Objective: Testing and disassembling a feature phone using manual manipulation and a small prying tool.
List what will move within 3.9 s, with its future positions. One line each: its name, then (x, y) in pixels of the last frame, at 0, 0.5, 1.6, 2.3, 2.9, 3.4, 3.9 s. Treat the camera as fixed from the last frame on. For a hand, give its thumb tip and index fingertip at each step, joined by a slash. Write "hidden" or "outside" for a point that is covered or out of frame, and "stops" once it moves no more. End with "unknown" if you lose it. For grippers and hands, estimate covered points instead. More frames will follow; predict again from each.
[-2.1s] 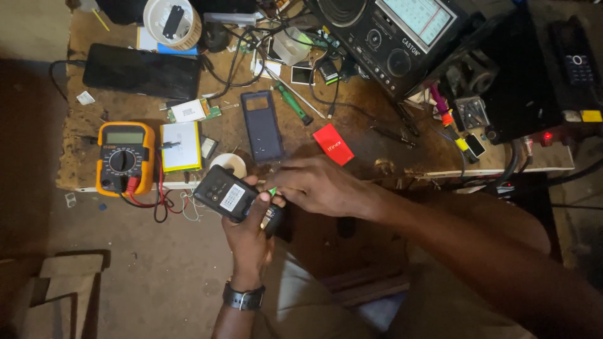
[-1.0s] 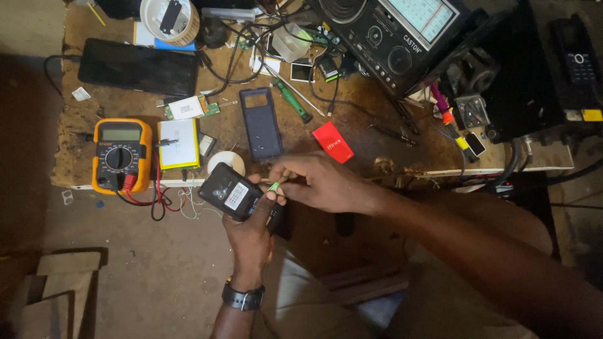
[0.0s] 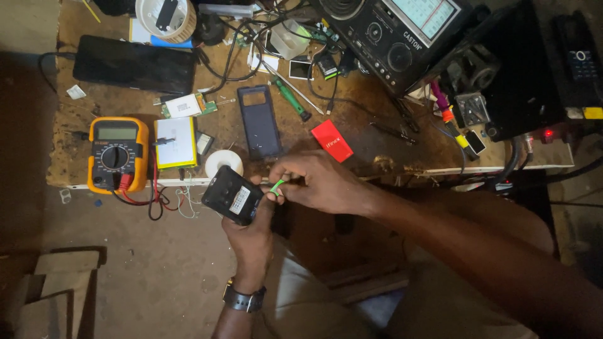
black feature phone: (237, 198) (239, 202) (233, 197) (257, 199) (264, 201) stops
green SIM card: (277, 186) (277, 187) (276, 183) (272, 204) (269, 213) stops
left hand: (275, 191)/(260, 178) (273, 191)/(258, 182) (272, 189)/(253, 175) (211, 195)/(265, 172) (212, 194)/(278, 186) (213, 192)/(275, 192) (213, 188)/(272, 184)
right hand: (280, 190)/(273, 186) (283, 187)/(280, 187) (279, 188)/(278, 190) (277, 203)/(270, 203) (275, 210)/(265, 213) (274, 205)/(266, 208) (275, 208)/(265, 206)

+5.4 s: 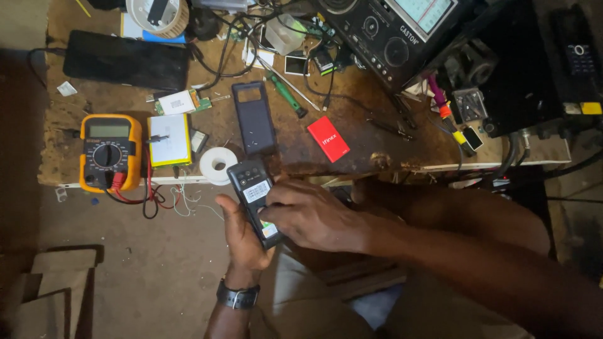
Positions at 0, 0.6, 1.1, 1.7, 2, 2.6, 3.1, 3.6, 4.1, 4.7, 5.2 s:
black feature phone: (256, 202) (256, 202) (255, 202) (259, 200) (258, 201) (264, 202) (283, 210) (282, 211) (282, 216) (280, 226) (280, 228)
green SIM card: (266, 223) (264, 218) (263, 218) (266, 218) (266, 217) (269, 216) (284, 224) (284, 225) (284, 230) (283, 242) (281, 244)
green-handled screwdriver: (285, 92) (285, 92) (285, 92) (285, 92) (285, 92) (287, 90) (283, 122) (283, 128) (298, 155) (321, 149) (324, 148)
left hand: (208, 189)/(268, 175) (209, 184)/(266, 178) (211, 194)/(266, 177) (213, 191)/(268, 173) (216, 191)/(270, 174) (226, 197)/(284, 181) (257, 189)/(298, 186) (252, 191)/(297, 196) (251, 199)/(286, 189) (242, 200)/(284, 176) (240, 199)/(289, 184)
right hand: (267, 220)/(266, 222) (267, 214)/(265, 210) (264, 219)/(262, 215) (269, 219)/(271, 217) (267, 215)/(264, 212) (300, 115)/(303, 112) (287, 117)/(285, 106) (281, 131)/(280, 119) (309, 149)/(306, 133) (331, 138)/(328, 123) (335, 139)/(333, 123)

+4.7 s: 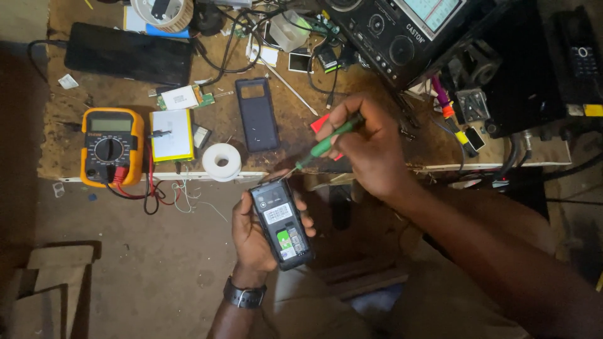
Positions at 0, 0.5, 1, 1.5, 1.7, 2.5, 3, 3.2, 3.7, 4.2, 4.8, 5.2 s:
green-handled screwdriver: (324, 146) (327, 145) (328, 146) (328, 147) (327, 149) (299, 179) (301, 176) (297, 174) (291, 176) (308, 179) (299, 185) (292, 190)
left hand: (243, 196)/(285, 174) (241, 196)/(290, 181) (244, 198)/(287, 175) (244, 199)/(285, 174) (243, 199)/(283, 175) (244, 193)/(284, 175) (244, 192)/(285, 177) (240, 190)/(282, 177) (235, 189)/(294, 197) (245, 193)/(289, 187) (241, 193)/(295, 195) (226, 189)/(287, 188)
right hand: (334, 136)/(331, 120) (338, 137)/(336, 120) (336, 137)/(335, 121) (336, 139)/(335, 124) (336, 140)/(334, 126) (304, 184)/(312, 183) (297, 182)/(317, 175) (303, 184)/(313, 175) (294, 180)/(299, 168) (294, 186)/(294, 170) (296, 193)/(287, 184) (294, 192)/(304, 191)

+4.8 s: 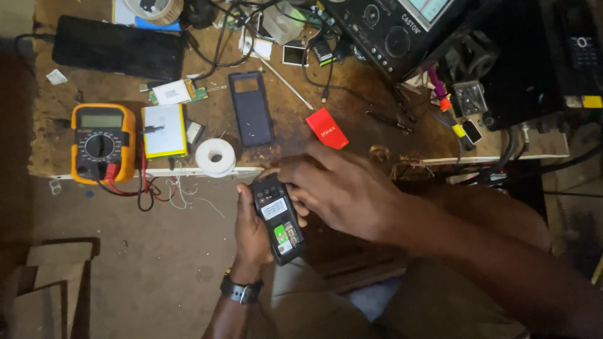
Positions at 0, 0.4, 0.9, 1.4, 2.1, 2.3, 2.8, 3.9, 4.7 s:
green-handled screwdriver: (293, 179) (286, 184) (275, 192) (275, 192) (267, 186) (270, 190) hidden hidden (302, 213)
left hand: (238, 188)/(292, 189) (222, 184)/(284, 183) (227, 178)/(278, 167) (234, 182)/(279, 162) (238, 189)/(272, 179) (242, 183)/(282, 169) (253, 188)/(276, 187) (255, 183)/(278, 195) (235, 177)/(276, 156)
right hand: (291, 187)/(281, 178) (288, 186)/(299, 185) (279, 197)/(282, 200) (278, 199)/(282, 201) (279, 203)/(268, 196) (271, 198)/(281, 189) (275, 198)/(275, 185) (286, 204)/(274, 193) (290, 215)/(295, 211)

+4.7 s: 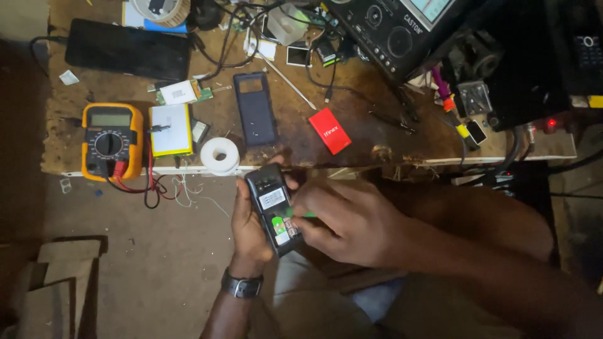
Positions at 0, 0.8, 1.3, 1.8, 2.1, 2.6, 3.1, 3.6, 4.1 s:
green-handled screwdriver: (304, 214) (317, 200) (306, 200) hidden hidden hidden hidden hidden (319, 188)
left hand: (239, 179)/(280, 158) (230, 189)/(285, 170) (234, 189)/(287, 171) (227, 190)/(282, 170) (229, 193)/(279, 173) (224, 190)/(273, 170) (227, 188)/(277, 169) (232, 191)/(279, 170) (227, 189)/(278, 170)
right hand: (292, 216)/(297, 212) (311, 208)/(315, 199) (299, 208)/(316, 205) (300, 208)/(307, 204) (297, 204)/(295, 201) (292, 209)/(296, 206) (297, 213)/(296, 207) (301, 208)/(290, 200) (302, 198)/(309, 188)

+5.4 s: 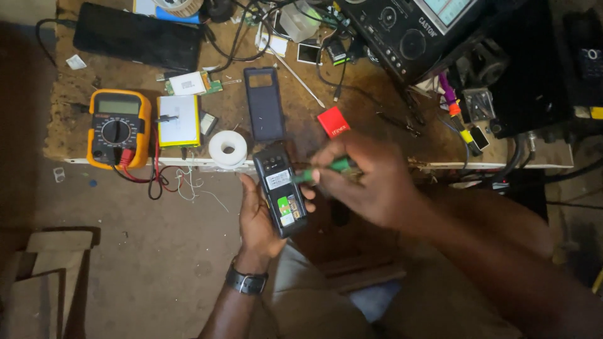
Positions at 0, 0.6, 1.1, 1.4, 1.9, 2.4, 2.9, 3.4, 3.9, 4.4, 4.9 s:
green-handled screwdriver: (318, 173) (318, 183) (321, 174) (322, 173) (327, 171) (324, 173) (334, 178) (316, 222) (307, 226) (296, 230) (294, 231)
left hand: (245, 184)/(291, 177) (251, 184)/(306, 181) (280, 188)/(284, 183) (278, 187)/(284, 183) (273, 186)/(285, 179) (278, 186)/(283, 186) (256, 186)/(289, 175) (256, 178)/(290, 168) stops
right hand: (312, 174)/(317, 163) (313, 181)/(317, 170) (318, 172)/(324, 162) (321, 172)/(325, 161) (323, 169)/(328, 160) (318, 171)/(324, 161) (323, 180)/(330, 164) (312, 227)/(304, 218) (306, 233)/(296, 226) (310, 234)/(307, 233) (310, 237)/(304, 239)

